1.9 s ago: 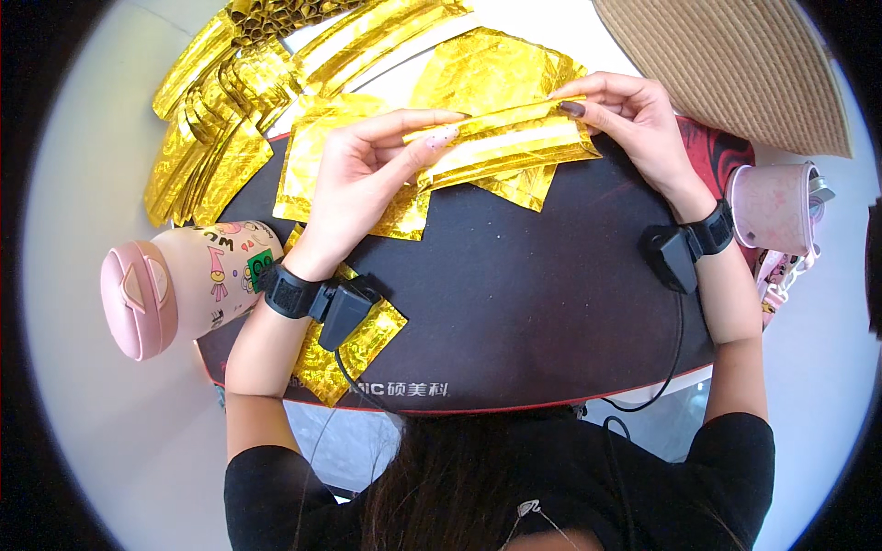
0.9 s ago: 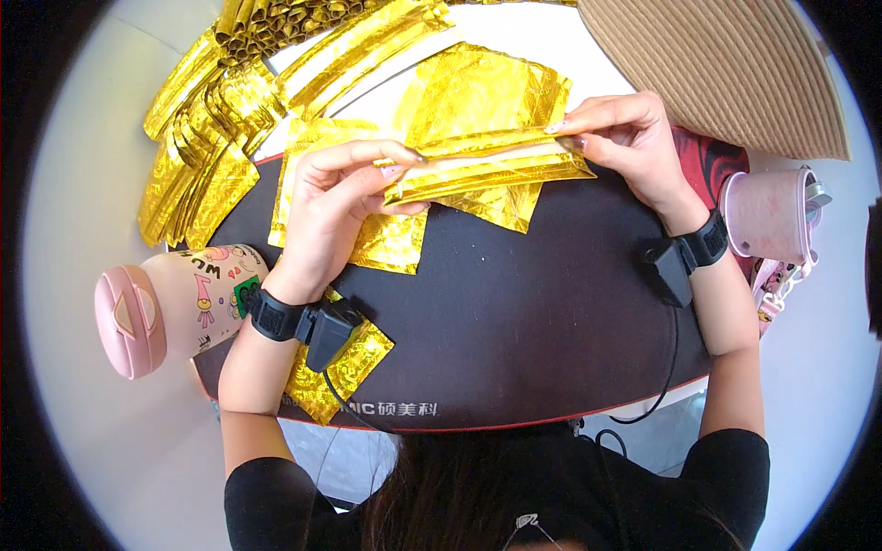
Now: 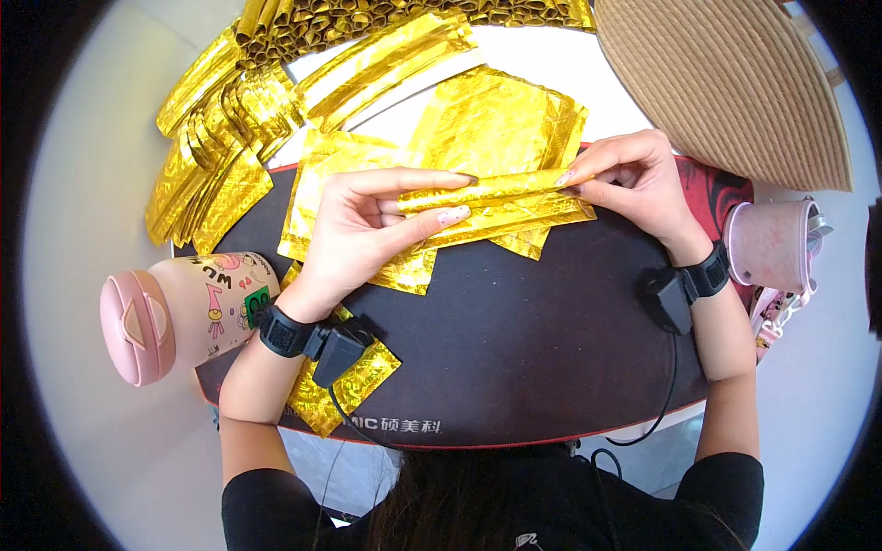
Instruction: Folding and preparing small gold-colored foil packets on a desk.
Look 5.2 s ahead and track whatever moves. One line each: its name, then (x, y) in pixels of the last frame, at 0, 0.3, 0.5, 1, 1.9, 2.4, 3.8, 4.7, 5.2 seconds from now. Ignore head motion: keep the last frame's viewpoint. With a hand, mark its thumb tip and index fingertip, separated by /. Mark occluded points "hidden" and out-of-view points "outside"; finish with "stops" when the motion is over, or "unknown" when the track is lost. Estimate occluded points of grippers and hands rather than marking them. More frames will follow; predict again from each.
gold foil sheet (rolled into a tube): (496, 205) (494, 209) (495, 212) (497, 207) (495, 195) (493, 185) (466, 245) (484, 225) (493, 203)
left hand: (445, 223)/(453, 183) (443, 219)/(458, 189) (434, 217)/(459, 189) (435, 228)/(447, 209) (440, 213)/(452, 183) (449, 209)/(461, 177) (472, 213)/(498, 183) (496, 225)/(509, 173) (488, 200)/(493, 159)
right hand: (578, 190)/(564, 176) (581, 190)/(564, 175) (587, 188)/(572, 178) (585, 191)/(569, 185) (573, 183)/(554, 167) (571, 174)/(551, 155) (539, 199)/(531, 192) (545, 185)/(530, 177) (550, 173)/(546, 165)

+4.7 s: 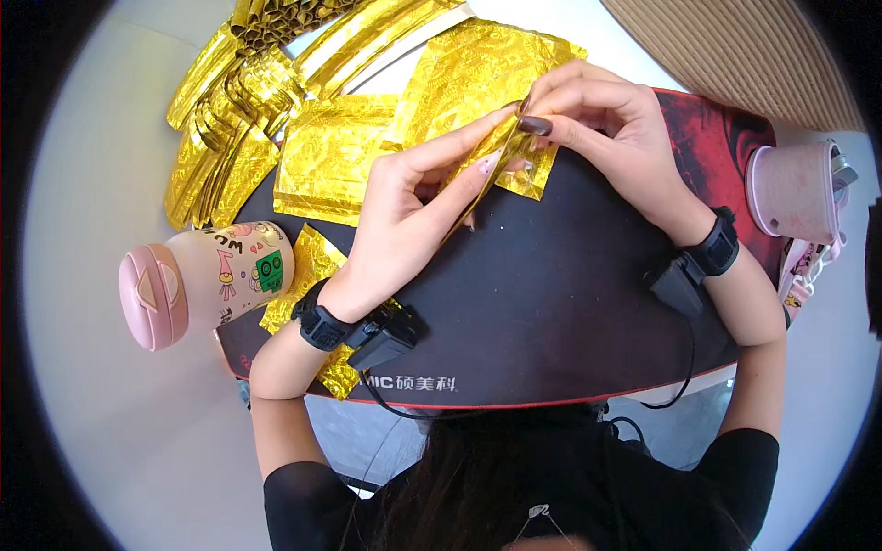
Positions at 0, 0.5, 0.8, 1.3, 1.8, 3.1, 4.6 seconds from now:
gold foil sheet (rolled into a tube): (482, 168) (489, 144) (484, 141) (462, 136) (433, 181) (494, 178) (472, 216)
left hand: (494, 166)/(505, 115) (479, 138)/(484, 100) (473, 144)/(476, 125) (451, 133)/(448, 99) (400, 109)/(448, 102) (497, 189)/(487, 131) (518, 242)/(504, 219)
right hand: (541, 122)/(526, 116) (547, 111)/(543, 104) (552, 103)/(548, 103) (542, 111)/(530, 98) (532, 165)/(514, 135) (520, 175)/(513, 131) (540, 173)/(554, 165)

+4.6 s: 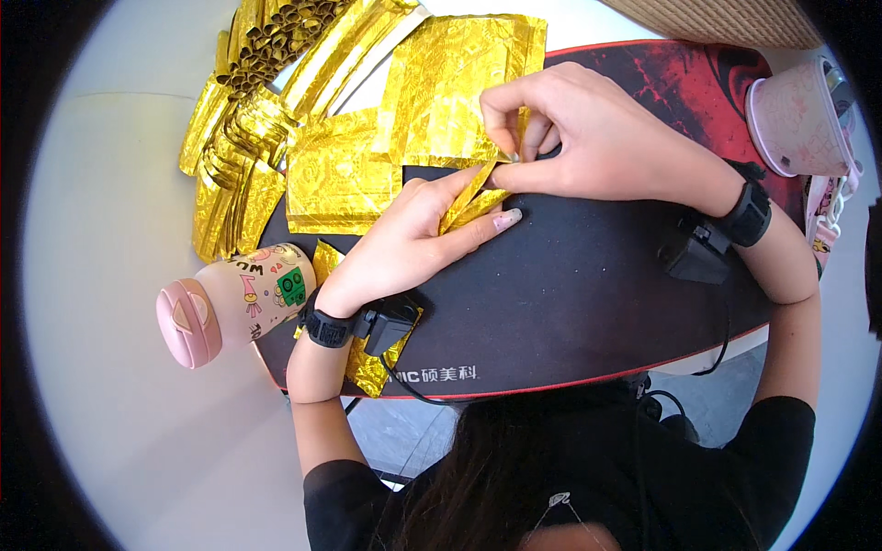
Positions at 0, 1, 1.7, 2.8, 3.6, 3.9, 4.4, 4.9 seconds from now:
gold foil sheet (rolled into a tube): (462, 207) (442, 209) (441, 233) (432, 163) (442, 211) (437, 209) (436, 202) (446, 215)
left hand: (510, 224)/(498, 204) (461, 208)/(459, 250) (484, 232)/(474, 276) (437, 179)/(459, 153) (419, 179)/(500, 219) (418, 179)/(500, 182) (416, 190)/(428, 166) (424, 167)/(469, 192)
right hand: (520, 152)/(530, 141) (508, 153)/(446, 132) (495, 193)/(453, 160) (494, 115)/(454, 110) (498, 161)/(461, 148) (509, 157)/(468, 125) (520, 179)/(488, 135) (508, 201)/(471, 147)

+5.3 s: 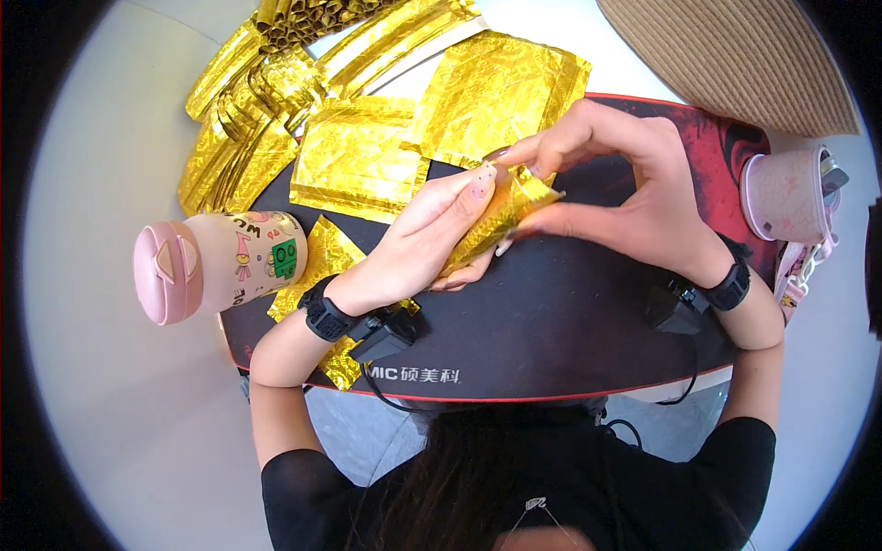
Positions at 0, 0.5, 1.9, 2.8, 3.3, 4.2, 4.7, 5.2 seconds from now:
gold foil sheet (rolled into a tube): (489, 227) (493, 232) (491, 192) (491, 231) (496, 242) (495, 247) (482, 226) (474, 248)
left hand: (479, 177)/(523, 212) (520, 240)/(549, 202) (505, 200)/(523, 194) (498, 231)/(485, 262) (499, 250)/(473, 264) (498, 243)/(475, 287) (492, 225)/(485, 263) (506, 260)/(512, 275)
right hand: (532, 230)/(540, 178) (535, 201)/(547, 184) (549, 176)/(533, 145) (550, 214)/(529, 194) (538, 228)/(523, 217) (542, 235)/(534, 224) (539, 223)/(541, 241) (545, 262)/(546, 273)

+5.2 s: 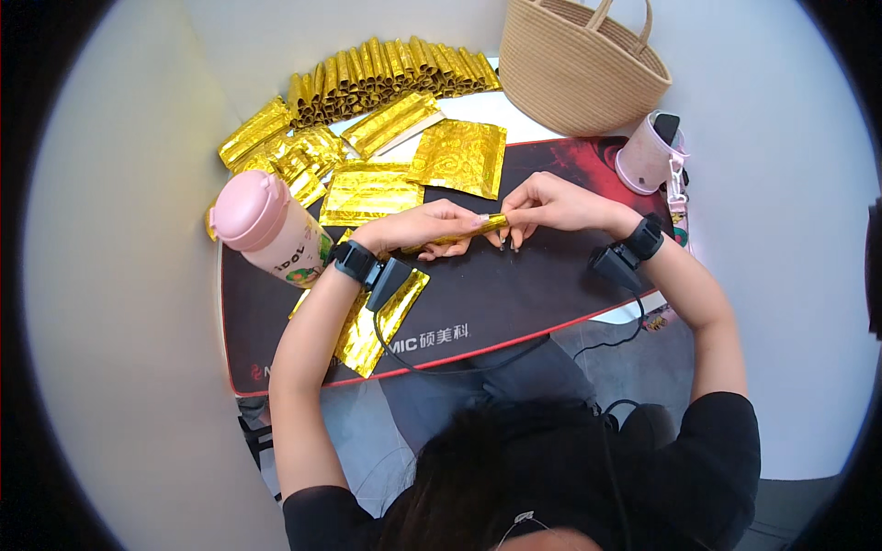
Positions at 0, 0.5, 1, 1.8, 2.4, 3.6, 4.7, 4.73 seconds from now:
gold foil sheet (rolled into a tube): (462, 230) (460, 238) (438, 34) (412, 110) (412, 110) (408, 30) hidden hidden
left hand: (485, 222)/(488, 250) (471, 206)/(496, 244) (455, 163)/(490, 177) (466, 173)/(494, 184) (453, 174)/(481, 183) (474, 177)/(499, 185) (488, 184)/(511, 194) (486, 184)/(509, 194)
right hand: (506, 222)/(509, 237) (514, 242)/(495, 200) (520, 34)/(515, 23) (446, 100)/(448, 30) (466, 116)/(419, 70) (413, 43)/(418, 27) (416, 93)/(394, 87) (430, 102)/(403, 92)

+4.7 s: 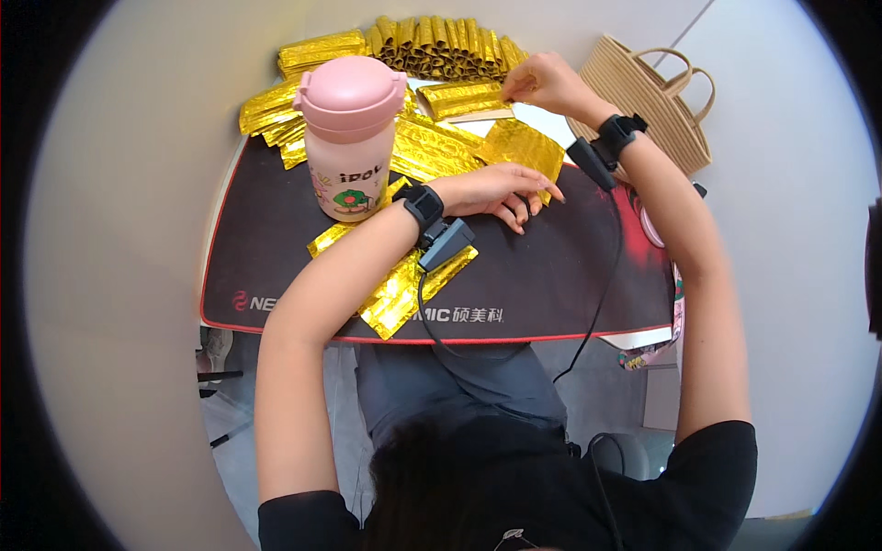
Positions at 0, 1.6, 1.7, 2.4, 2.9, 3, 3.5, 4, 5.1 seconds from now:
square gold foil sheet with cream backing: (521, 153) (538, 170) (535, 170) (538, 170) (523, 187) (516, 186) (519, 205) (520, 175) (512, 225)
left hand: (548, 185)/(559, 203) (517, 142)/(532, 145) (516, 141)/(532, 145) (524, 150)/(522, 114) (492, 152)/(503, 146) (488, 149)/(497, 146) (498, 157)/(494, 160) (495, 160)/(492, 142) (526, 215)/(524, 194)
right hand: (512, 95)/(491, 76) (529, 198)/(527, 160) (531, 199)/(527, 163) (567, 171)/(554, 158) (569, 183)/(559, 174) (556, 194)/(551, 177) (559, 195)/(551, 175) (558, 208)/(554, 175) (544, 205)/(538, 193)

